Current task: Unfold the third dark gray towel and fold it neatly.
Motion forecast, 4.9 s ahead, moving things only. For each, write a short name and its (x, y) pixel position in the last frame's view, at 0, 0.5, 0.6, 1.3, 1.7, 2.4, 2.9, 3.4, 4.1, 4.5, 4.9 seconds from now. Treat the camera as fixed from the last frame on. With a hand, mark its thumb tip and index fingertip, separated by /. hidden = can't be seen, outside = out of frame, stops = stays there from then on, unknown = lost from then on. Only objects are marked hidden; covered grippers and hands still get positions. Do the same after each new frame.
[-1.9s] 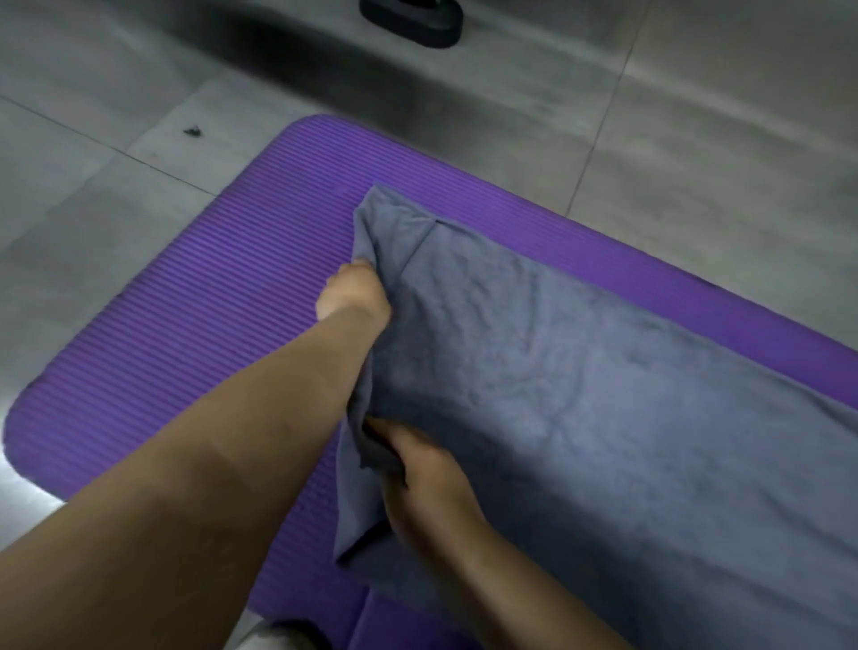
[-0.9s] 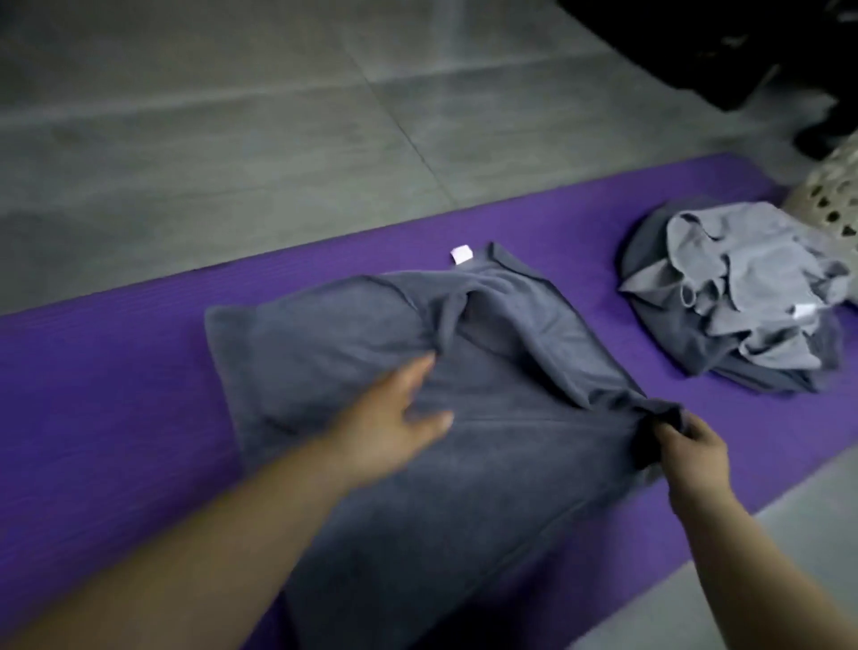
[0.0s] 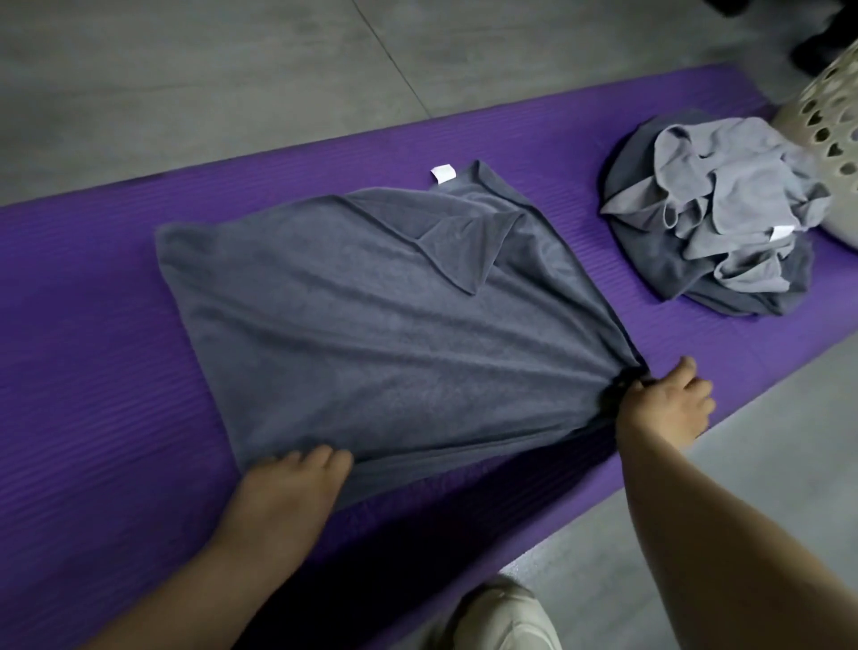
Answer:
dark gray towel: (395, 335) (394, 310) (382, 281) hidden hidden hidden outside (182, 353) (209, 379) (188, 387) (154, 414)
left hand: (310, 494)/(315, 509) (232, 328)/(235, 309) (160, 276)/(161, 265) unknown
right hand: (657, 383)/(681, 364) (623, 406)/(621, 408) (602, 370)/(597, 369) unknown

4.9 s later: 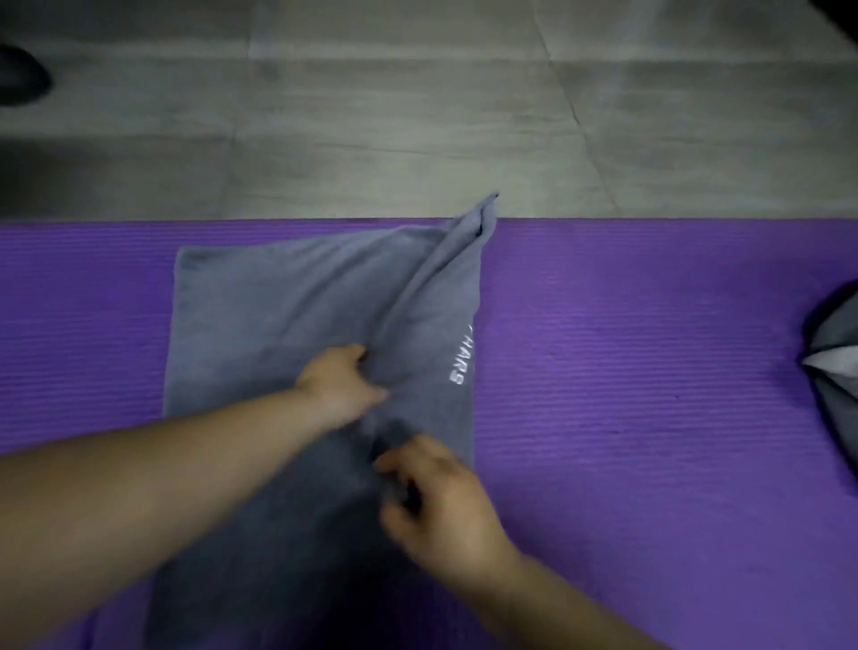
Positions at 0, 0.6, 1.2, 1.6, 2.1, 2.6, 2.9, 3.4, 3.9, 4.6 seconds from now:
dark gray towel: (328, 429) (264, 421) (252, 409) (254, 409) (261, 443) (217, 474) (269, 479) (290, 477) (276, 477) (281, 463)
left hand: (400, 379)/(375, 363) (230, 353)/(193, 305) (178, 270)/(170, 264) (187, 255)/(164, 227) (179, 288)/(165, 277) (136, 300)/(119, 290) (253, 275)/(218, 234) (247, 425)/(286, 345) (289, 421)/(306, 366) (265, 556)/(304, 531)
right hand: (383, 493)/(366, 464) (214, 581)/(236, 589) (123, 638)/(152, 629) outside/(137, 636) (159, 601)/(163, 608) outside/(256, 616) (347, 628)/(366, 578) (380, 632)/(368, 566) outside (369, 635)/(375, 642)

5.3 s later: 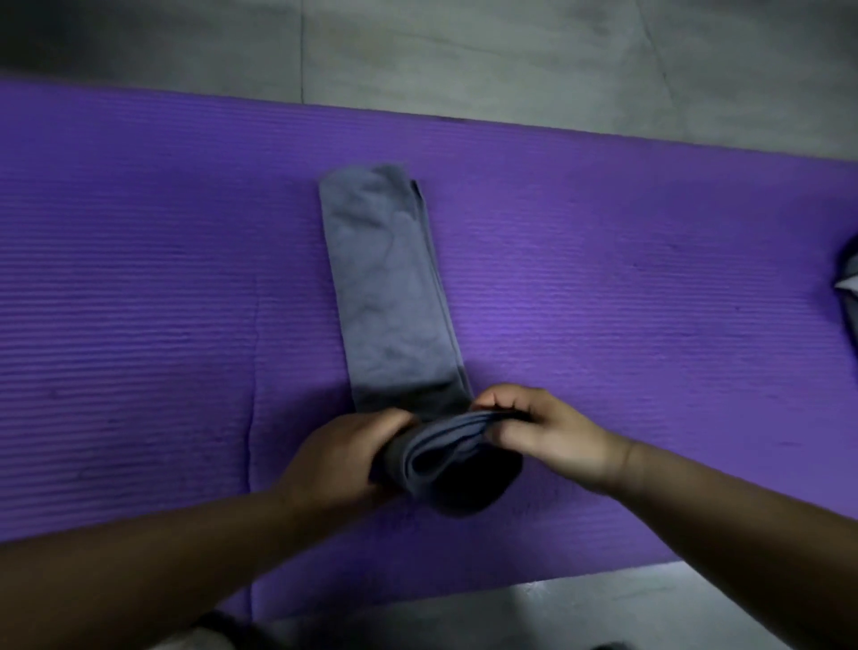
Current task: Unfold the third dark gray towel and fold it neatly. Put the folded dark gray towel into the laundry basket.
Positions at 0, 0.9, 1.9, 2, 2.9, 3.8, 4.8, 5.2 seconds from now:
dark gray towel: (409, 355) (392, 318) (347, 355) (346, 339) (396, 328) hidden hidden outside
left hand: (423, 482)/(433, 424) (368, 459)/(393, 358) (308, 363)/(295, 336) (314, 336)/(297, 297) (386, 298)/(386, 276) unknown
right hand: (474, 435)/(467, 427) (429, 324)/(447, 323) (384, 389)/(394, 340) (371, 325)/(396, 319) (446, 246)/(407, 300) unknown

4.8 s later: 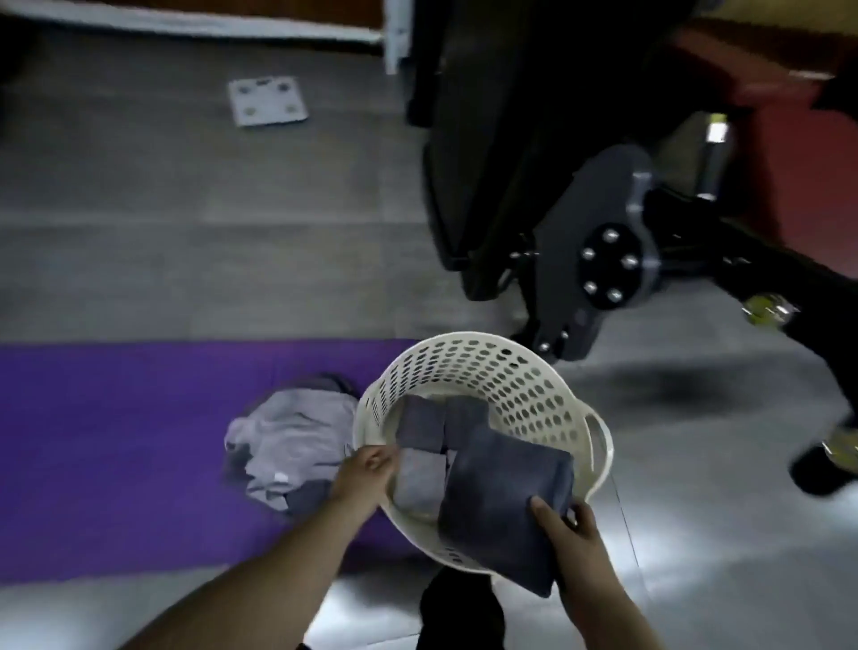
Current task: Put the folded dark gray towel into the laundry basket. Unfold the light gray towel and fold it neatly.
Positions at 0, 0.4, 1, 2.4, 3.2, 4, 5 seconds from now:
dark gray towel: (504, 509) (489, 447) (420, 484) hidden (279, 535) hidden hidden
light gray towel: (292, 442) (292, 442) (292, 442) (292, 442) (148, 463) hidden outside
left hand: (412, 454)/(401, 453) (382, 451)/(341, 445) (373, 464)/(350, 451) (242, 502)/(241, 486) (68, 455)/(44, 414) unknown
right hand: (528, 523)/(531, 487) (491, 428)/(494, 425) (434, 470)/(457, 450) (297, 485)/(301, 460) (185, 368)/(177, 374) unknown

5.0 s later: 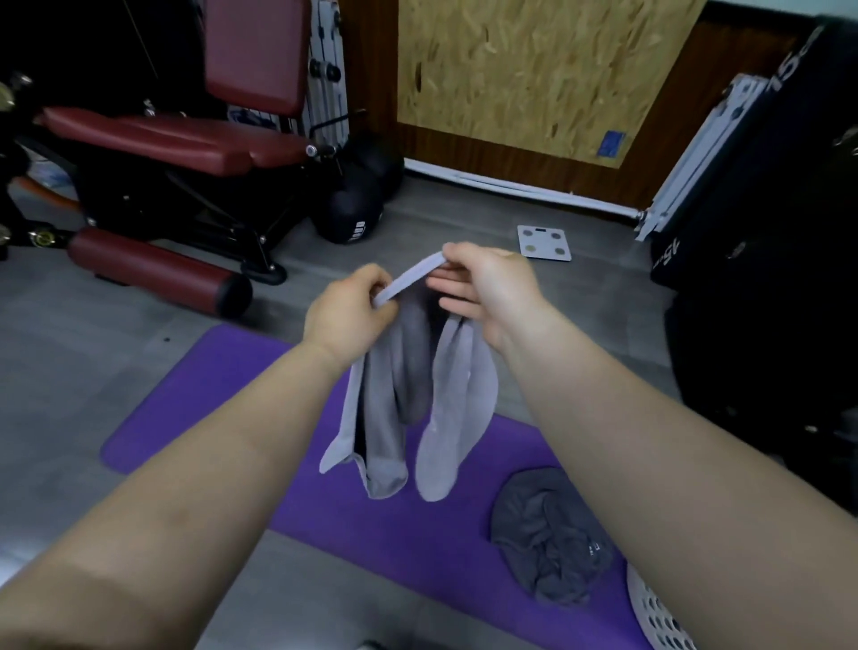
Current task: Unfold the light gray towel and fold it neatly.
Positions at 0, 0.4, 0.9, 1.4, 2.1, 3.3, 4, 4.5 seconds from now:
light gray towel: (413, 382) (426, 397) (365, 448) (429, 471) (220, 408) (270, 397) (295, 414) (273, 419)
left hand: (389, 292)/(391, 288) (388, 342)/(370, 352) (407, 348)/(384, 330) (388, 397)/(374, 401) (138, 337)/(136, 336) (213, 371)/(199, 375) (220, 446)/(213, 448) (192, 443)/(176, 442)
right hand: (436, 248)/(438, 255) (527, 276)/(526, 290) (480, 263)/(478, 265) (437, 308)/(459, 332) (311, 361)/(321, 348) (336, 377)/(342, 388) (292, 440)/(310, 441) (265, 450)/(267, 447)

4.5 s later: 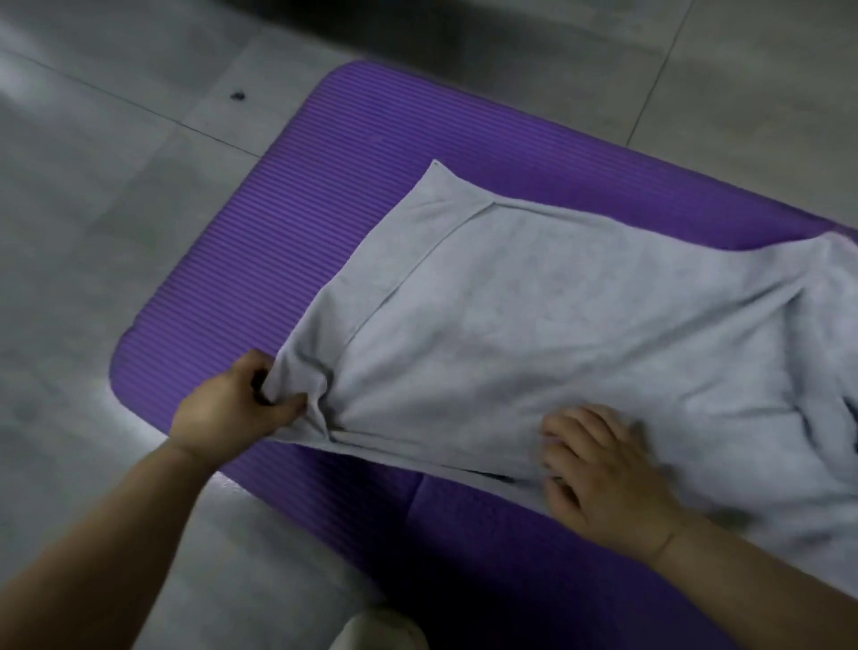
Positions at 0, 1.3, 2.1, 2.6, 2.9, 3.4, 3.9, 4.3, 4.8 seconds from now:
light gray towel: (590, 369) (597, 362) (610, 375) (609, 391) (646, 396) (718, 401) (836, 455) (785, 435) (786, 525)
left hand: (320, 397)/(274, 390) (401, 325)/(377, 308) (298, 399)/(262, 381) (294, 398)/(262, 376) (671, 502)/(650, 483) (694, 599)/(780, 583) (815, 629)/(831, 632) (798, 629)/(801, 631) outside
right hand: (549, 463)/(545, 447) (607, 388)/(619, 348) (580, 456)/(595, 443) (570, 559)/(563, 538) outside outside outside outside outside

